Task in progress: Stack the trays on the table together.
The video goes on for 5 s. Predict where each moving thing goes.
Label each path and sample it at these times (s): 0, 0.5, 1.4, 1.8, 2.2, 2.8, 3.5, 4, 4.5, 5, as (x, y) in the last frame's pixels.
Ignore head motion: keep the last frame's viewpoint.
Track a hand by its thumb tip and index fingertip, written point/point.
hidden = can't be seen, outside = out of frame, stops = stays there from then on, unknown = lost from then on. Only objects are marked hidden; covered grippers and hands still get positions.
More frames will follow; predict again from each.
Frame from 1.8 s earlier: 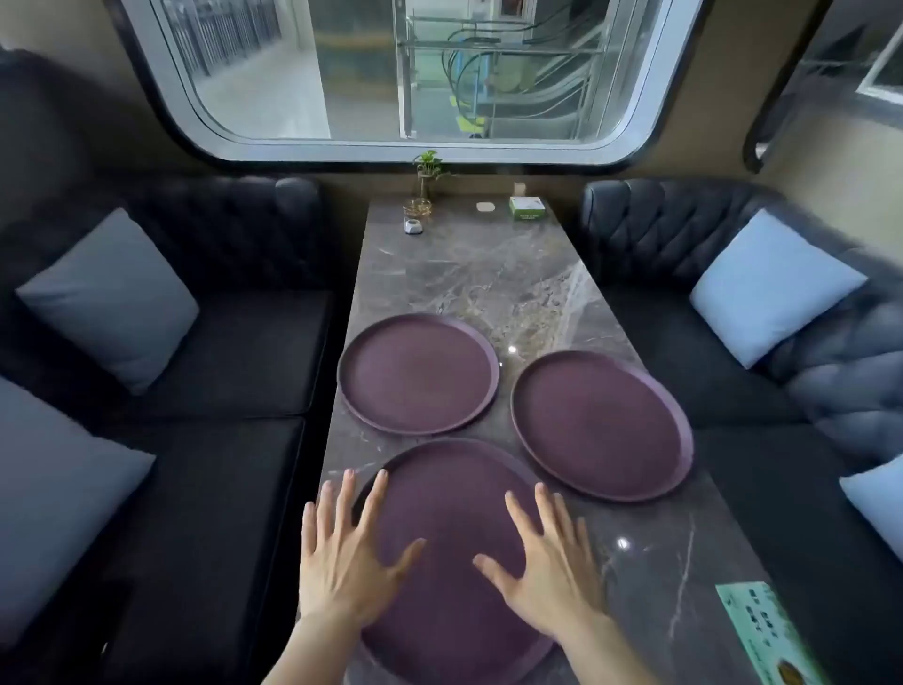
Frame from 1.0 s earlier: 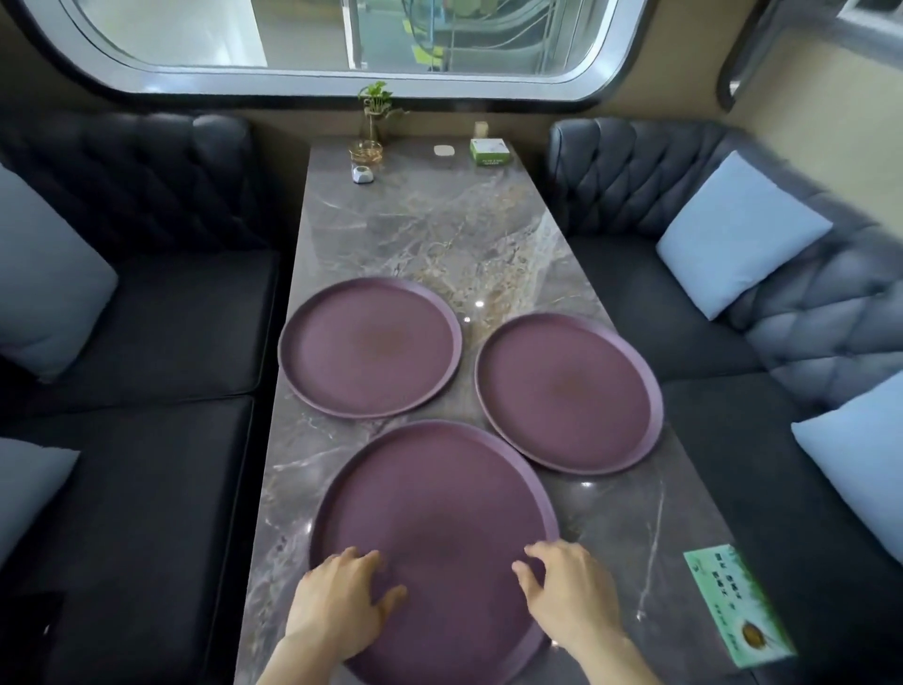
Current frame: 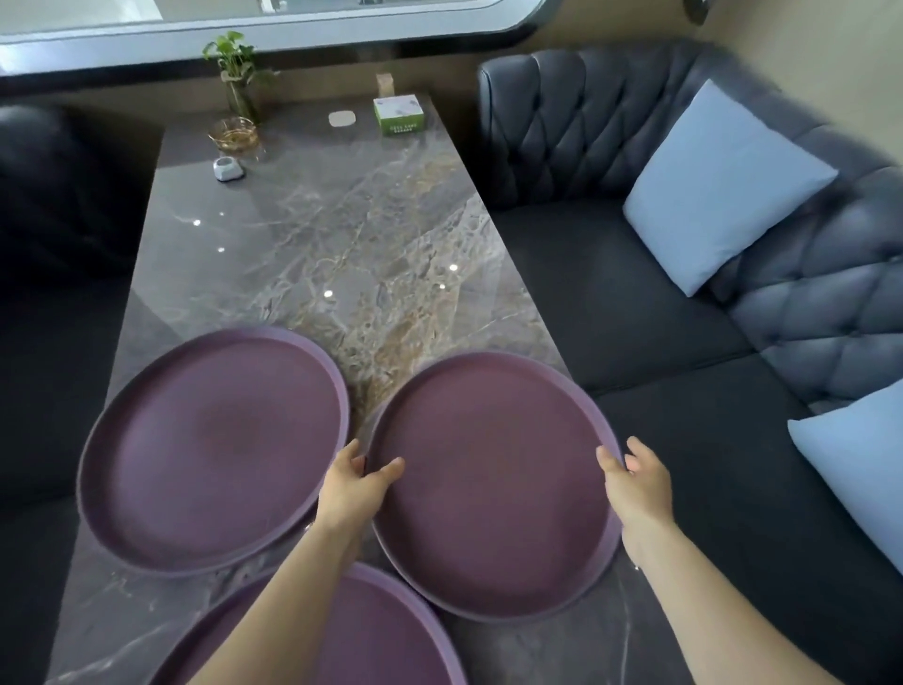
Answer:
round purple tray: (494, 484) (384, 650) outside outside outside outside hidden hidden hidden hidden
round purple tray: (214, 449) (214, 449) (214, 449) (214, 449) (214, 449) (215, 455) outside outside stops
left hand: (402, 460)/(356, 441) (215, 602)/(212, 597) outside outside (92, 514)/(59, 524) (79, 532)/(67, 491) outside outside outside outside
right hand: (603, 451)/(632, 438) (547, 624)/(549, 622) outside (453, 672)/(465, 684) (354, 446)/(364, 440) (332, 396)/(375, 381) outside outside outside outside

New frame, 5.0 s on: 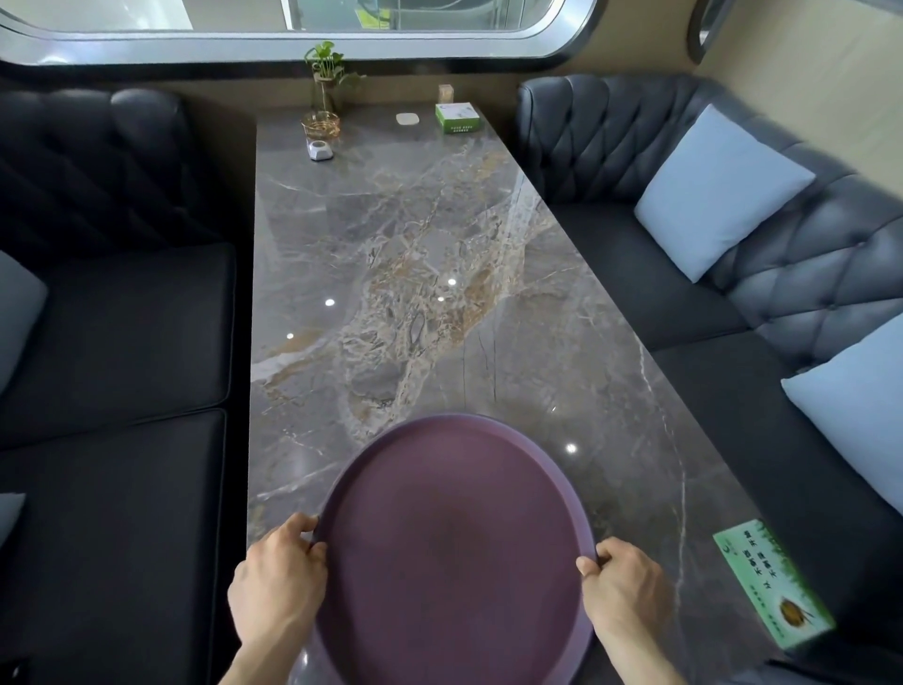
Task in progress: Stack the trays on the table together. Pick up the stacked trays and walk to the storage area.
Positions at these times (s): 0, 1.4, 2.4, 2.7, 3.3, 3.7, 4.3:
round purple tray: (453, 558) (337, 315) outside outside hidden hidden hidden
round purple tray: hidden (341, 354) outside outside hidden hidden hidden
left hand: (317, 543)/(318, 523) (74, 282)/outside (701, 120)/(592, 47) outside unknown
right hand: (588, 566)/(593, 572) (552, 219)/(600, 210) outside outside unknown

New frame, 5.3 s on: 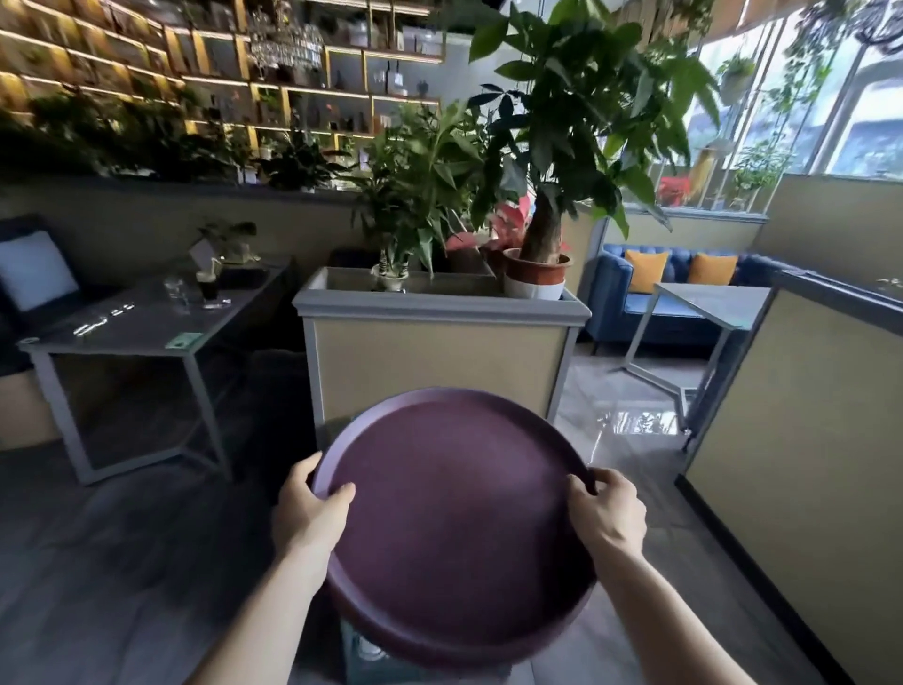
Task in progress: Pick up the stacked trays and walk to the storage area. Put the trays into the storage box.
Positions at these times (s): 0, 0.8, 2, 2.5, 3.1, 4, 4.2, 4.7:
round purple tray: (456, 518) (454, 422) (453, 486) stops
left hand: (349, 481)/(322, 452) (394, 410)/(380, 404) (389, 484)/(378, 483) (389, 484)/(377, 484) (387, 484)/(380, 484) (384, 478)/(375, 476) stops
right hand: (571, 477)/(583, 471) (524, 402)/(529, 407) (520, 475)/(518, 477) (518, 475)/(514, 476) (512, 476)/(514, 476) stops

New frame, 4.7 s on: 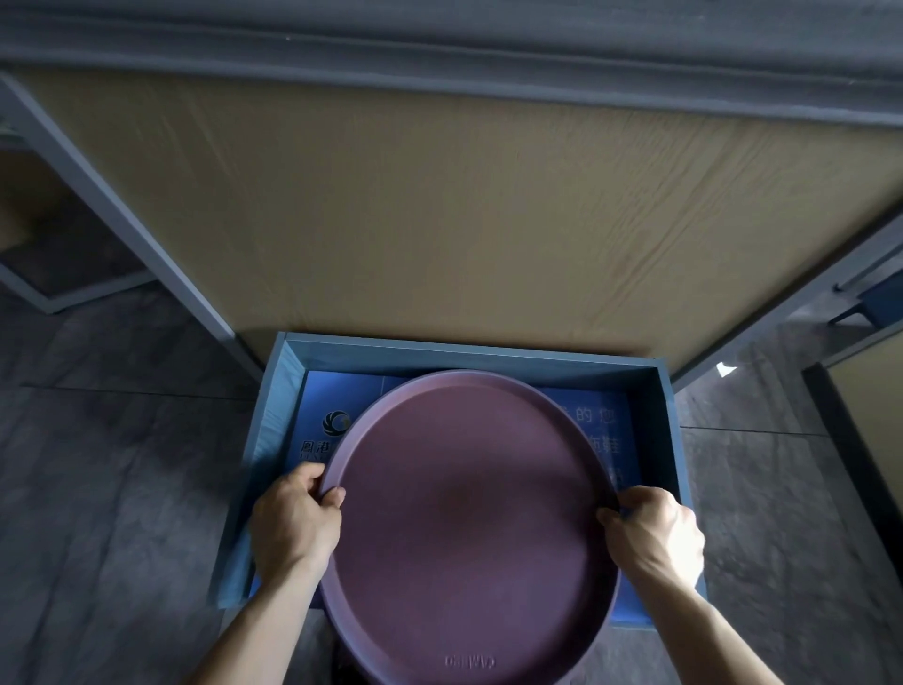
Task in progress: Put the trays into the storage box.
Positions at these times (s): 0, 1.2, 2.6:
left hand: (339, 489)/(325, 469) (346, 488)/(330, 477) (438, 583)/(406, 476)
right hand: (601, 510)/(614, 513) (612, 511)/(620, 521) (520, 558)/(547, 488)

